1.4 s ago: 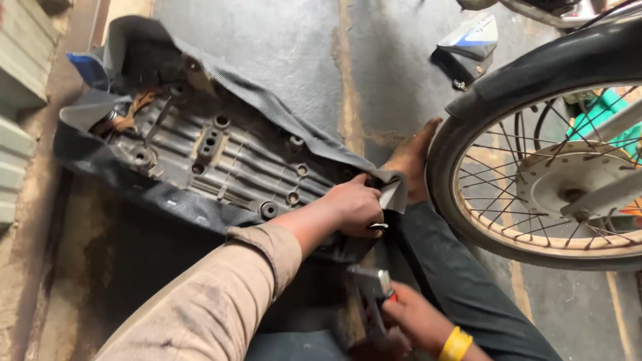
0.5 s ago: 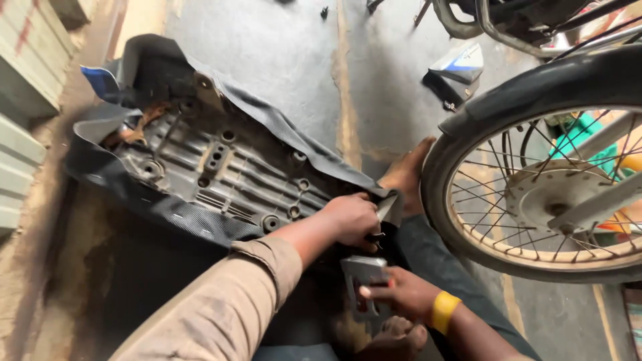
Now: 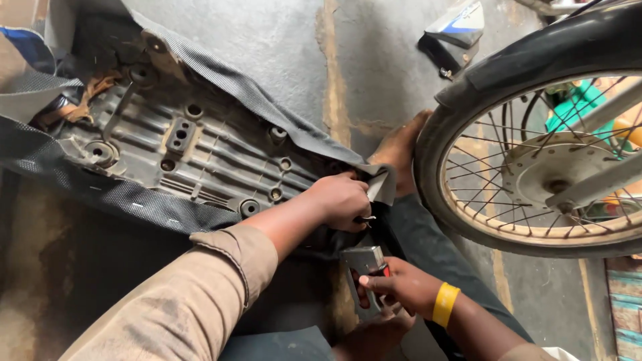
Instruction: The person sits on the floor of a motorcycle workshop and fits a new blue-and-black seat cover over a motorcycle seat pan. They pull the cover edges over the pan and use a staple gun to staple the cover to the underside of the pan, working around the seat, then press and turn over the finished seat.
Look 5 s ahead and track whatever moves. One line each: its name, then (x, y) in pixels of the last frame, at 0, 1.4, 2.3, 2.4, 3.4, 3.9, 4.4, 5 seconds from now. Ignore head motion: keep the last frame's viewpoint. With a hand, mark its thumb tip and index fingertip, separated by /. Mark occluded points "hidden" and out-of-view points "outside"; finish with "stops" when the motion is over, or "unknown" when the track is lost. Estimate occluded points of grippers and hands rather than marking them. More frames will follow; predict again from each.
motorcycle seat with black-and-blue cover: (191, 145) (180, 152) (229, 160) (224, 164) (258, 171) (248, 165) (239, 174) (244, 173)
metal staple gun with red handle: (365, 276) (374, 297) (385, 303) (389, 299) (401, 296) (389, 283) (376, 261) (368, 283)
left hand: (360, 230)/(354, 221) (345, 233)/(357, 230) (345, 243)/(356, 238) (341, 242)/(352, 237) (356, 250)/(365, 244) (348, 248)/(361, 242) (344, 248)/(349, 244) (252, 250)/(225, 245)
right hand: (362, 282)/(364, 291) (375, 300)/(367, 299) (361, 297)/(362, 301) (366, 310)/(362, 308) (364, 285)/(364, 291) (360, 288)/(352, 281) (345, 267)/(354, 270) (341, 289)/(353, 278)

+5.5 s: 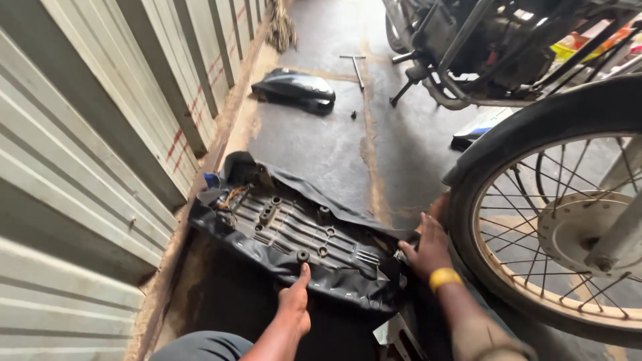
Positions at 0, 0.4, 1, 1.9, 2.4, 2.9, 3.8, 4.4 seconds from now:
motorcycle seat with black-and-blue cover: (296, 233) (313, 227) (322, 216) (314, 218) (312, 214) (325, 217) (328, 216) (333, 219)
left hand: (307, 267)/(303, 275) (297, 255)/(298, 252) (331, 328)/(313, 295) (289, 291)/(298, 274) (311, 308)/(301, 278) (301, 290)/(294, 284) (291, 304)/(270, 297) (294, 287)/(283, 290)
right hand: (402, 247)/(414, 229) (410, 265)/(414, 265) (336, 289)/(327, 296) (321, 302)/(308, 276) (308, 289)/(310, 281) (311, 285)/(308, 268) (313, 277)/(318, 266) (365, 339)/(374, 309)

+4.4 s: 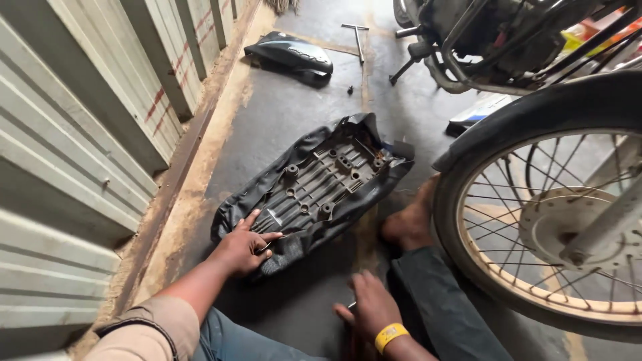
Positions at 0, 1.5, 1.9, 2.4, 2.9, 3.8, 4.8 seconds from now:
motorcycle seat with black-and-blue cover: (313, 191) (305, 187) (300, 190) (303, 186) (305, 191) (302, 183) (284, 173)
metal staple gun with red handle: (352, 316) (363, 307) (359, 310) (362, 308) (355, 308) (307, 246) (309, 243)
left hand: (271, 255)/(259, 258) (293, 260)/(288, 249) (304, 271)/(292, 237) (300, 271)/(290, 253) (291, 257)/(286, 255) (273, 246)/(268, 249) (285, 250)/(281, 251)
right hand: (337, 306)/(348, 278) (361, 328)/(386, 302) (357, 329)/(380, 302) (358, 326)/(382, 296) (360, 305)/(366, 300) (327, 266)/(325, 264) (332, 263)/(333, 260)

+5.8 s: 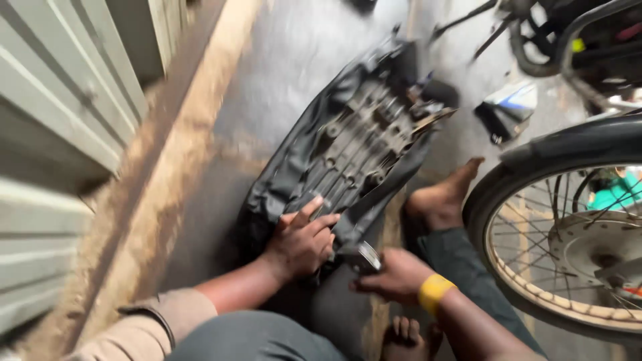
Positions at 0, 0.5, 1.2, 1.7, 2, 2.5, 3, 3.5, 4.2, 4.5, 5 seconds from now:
motorcycle seat with black-and-blue cover: (346, 155) (359, 170) (350, 158) (358, 156) (360, 151) (358, 155) (359, 148) (353, 145) (351, 152) (350, 148) (351, 146)
metal staple gun with red handle: (365, 261) (397, 352) (422, 323) (415, 290) (402, 289) (408, 303) (393, 293) (374, 286) (413, 285) (410, 271) (398, 262)
left hand: (333, 241)/(329, 238) (344, 246)/(336, 239) (398, 259)/(371, 234) (364, 259)/(367, 251) (368, 262)/(371, 253) (367, 259)/(373, 251) (366, 258)/(372, 248) (364, 255)/(369, 248) (367, 257)/(371, 247) (383, 253)/(370, 246) (367, 249)/(364, 249)
right hand: (361, 285)/(375, 280) (407, 360)/(396, 347) (417, 342)/(418, 334) (411, 305)/(413, 287) (396, 301)/(405, 291) (408, 316)/(408, 305) (387, 308)/(393, 303) (372, 297)/(381, 291) (416, 304)/(416, 293) (418, 286)/(416, 275) (403, 279)/(408, 274)

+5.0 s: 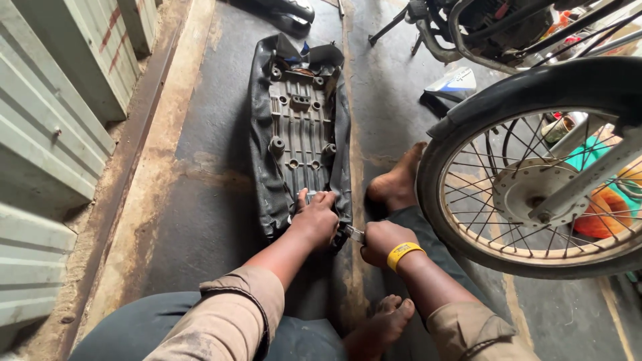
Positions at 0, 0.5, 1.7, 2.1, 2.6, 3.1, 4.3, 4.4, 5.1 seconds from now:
motorcycle seat with black-and-blue cover: (301, 138) (305, 139) (295, 195) (290, 204) (299, 210) (307, 288) (274, 252) (279, 251) (280, 238)
metal staple gun with red handle: (355, 235) (365, 248) (356, 325) (365, 336) stops
left hand: (333, 231)/(332, 231) (333, 231)/(335, 227) (301, 262)/(296, 208) (275, 272)/(280, 216) (320, 274)/(308, 213) (345, 346)/(326, 307) (395, 301)/(381, 274) (393, 297)/(379, 271) (398, 259)/(371, 240)
right hand: (366, 251)/(371, 246) (365, 263)/(381, 255) (347, 340)/(351, 308) (388, 237)/(400, 209) (406, 232)/(413, 232) (420, 354)/(420, 333) (391, 266)/(391, 270) (394, 260)/(393, 265) (387, 230)/(385, 236)

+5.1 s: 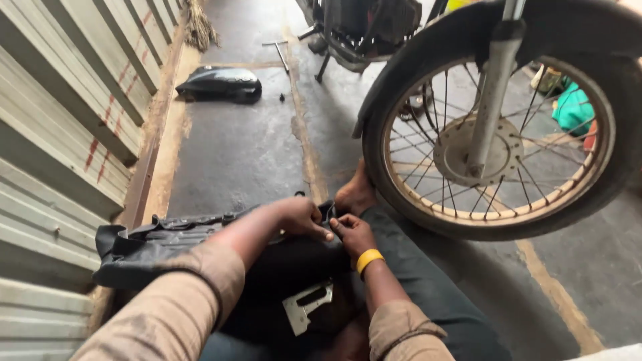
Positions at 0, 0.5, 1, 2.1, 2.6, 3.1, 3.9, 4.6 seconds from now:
motorcycle seat with black-and-blue cover: (226, 249) (207, 251) (222, 258) (226, 262) (229, 263) (218, 262) (214, 259) (212, 257)
metal staple gun with red handle: (306, 305) (306, 305) (285, 302) (315, 279) (307, 274) (317, 283) (315, 261) (351, 270)
left hand: (330, 238)/(311, 231) (329, 256)/(322, 251) (341, 251)/(333, 251) (335, 237)/(333, 236) (335, 238)/(334, 237) (330, 241)/(329, 240) (324, 249)/(322, 254) (330, 256)/(327, 258)
right hand: (331, 219)/(332, 225) (330, 240)/(336, 238) (312, 298)/(318, 264) (333, 289)/(331, 283) (310, 284)/(322, 290) (329, 304)/(335, 300) (315, 278)/(330, 288) (358, 290)/(355, 290)

